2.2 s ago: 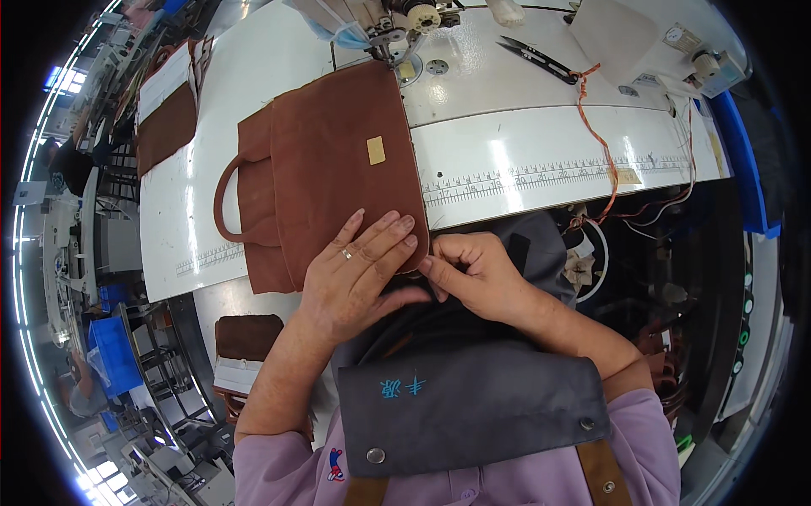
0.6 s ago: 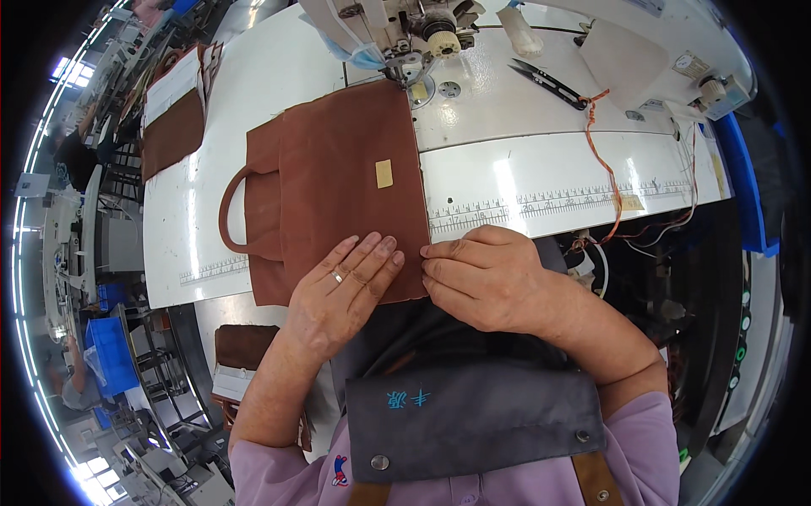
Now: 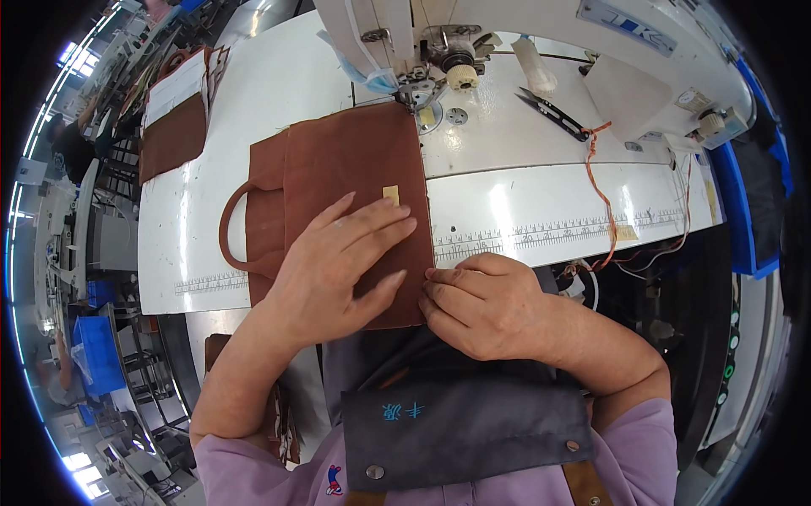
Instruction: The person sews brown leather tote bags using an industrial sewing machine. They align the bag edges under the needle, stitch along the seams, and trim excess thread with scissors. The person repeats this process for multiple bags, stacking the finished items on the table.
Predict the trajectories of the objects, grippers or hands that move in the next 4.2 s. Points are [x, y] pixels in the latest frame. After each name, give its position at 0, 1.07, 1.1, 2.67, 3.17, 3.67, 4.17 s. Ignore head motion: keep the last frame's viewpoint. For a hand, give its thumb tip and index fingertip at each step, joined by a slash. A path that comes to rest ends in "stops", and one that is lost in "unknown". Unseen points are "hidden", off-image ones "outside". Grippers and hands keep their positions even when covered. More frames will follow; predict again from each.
brown tote bag with gold label: [340, 215] [334, 160] [334, 155] [326, 107] [326, 104] [319, 95] [316, 96]
left hand: [386, 284]/[411, 229] [403, 180]/[418, 143] [402, 177]/[416, 141] [393, 171]/[407, 152] [392, 164]/[404, 146] [393, 141]/[398, 125] [382, 129]/[393, 112]
right hand: [444, 315]/[444, 307] [443, 235]/[449, 230] [442, 229]/[449, 225] [439, 157]/[430, 144] [441, 154]/[433, 147] [437, 142]/[428, 129] [435, 142]/[425, 128]

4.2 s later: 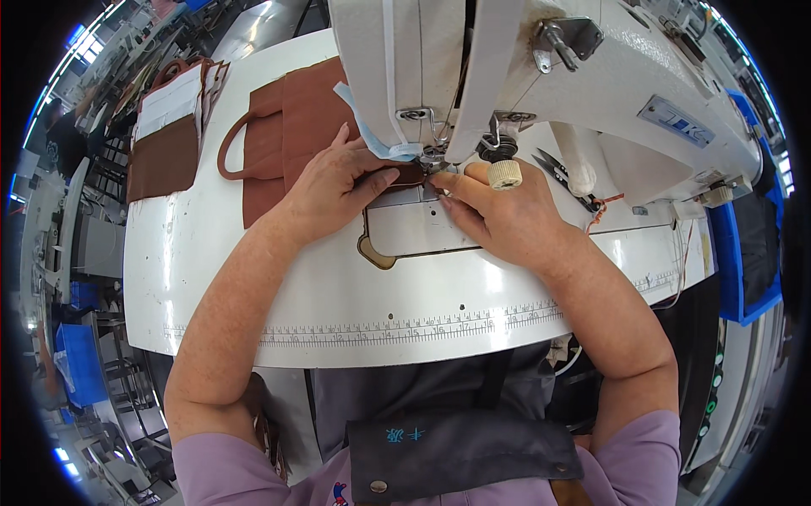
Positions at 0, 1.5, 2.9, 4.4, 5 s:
brown tote bag with gold label: [324, 137] [331, 272] [336, 262] stops
left hand: [393, 180]/[405, 161] [408, 241]/[413, 186] [425, 300]/[429, 250] [389, 276]/[391, 272] [402, 285]/[409, 242]
right hand: [449, 202]/[440, 186] [450, 201]/[441, 183] [463, 224]/[454, 211] [433, 231]/[427, 217] [446, 249]/[448, 242]

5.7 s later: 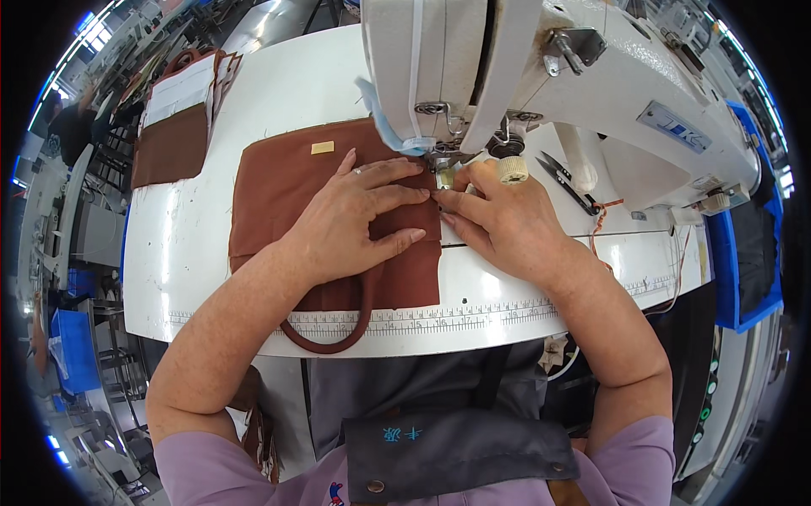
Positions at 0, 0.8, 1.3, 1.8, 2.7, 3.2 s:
brown tote bag with gold label: [336, 215] [341, 190] [343, 190] [334, 175] [326, 164] [296, 266]
left hand: [408, 240]/[418, 196] [399, 219]/[419, 202] [406, 238]/[419, 208] [408, 214]/[417, 182] [387, 200]/[404, 163] [342, 389]/[308, 330]
right hand: [451, 221]/[450, 203] [447, 250]/[453, 242] [455, 254]/[454, 243] [447, 246]/[446, 214] [451, 212]/[455, 192] [459, 198]/[457, 180]

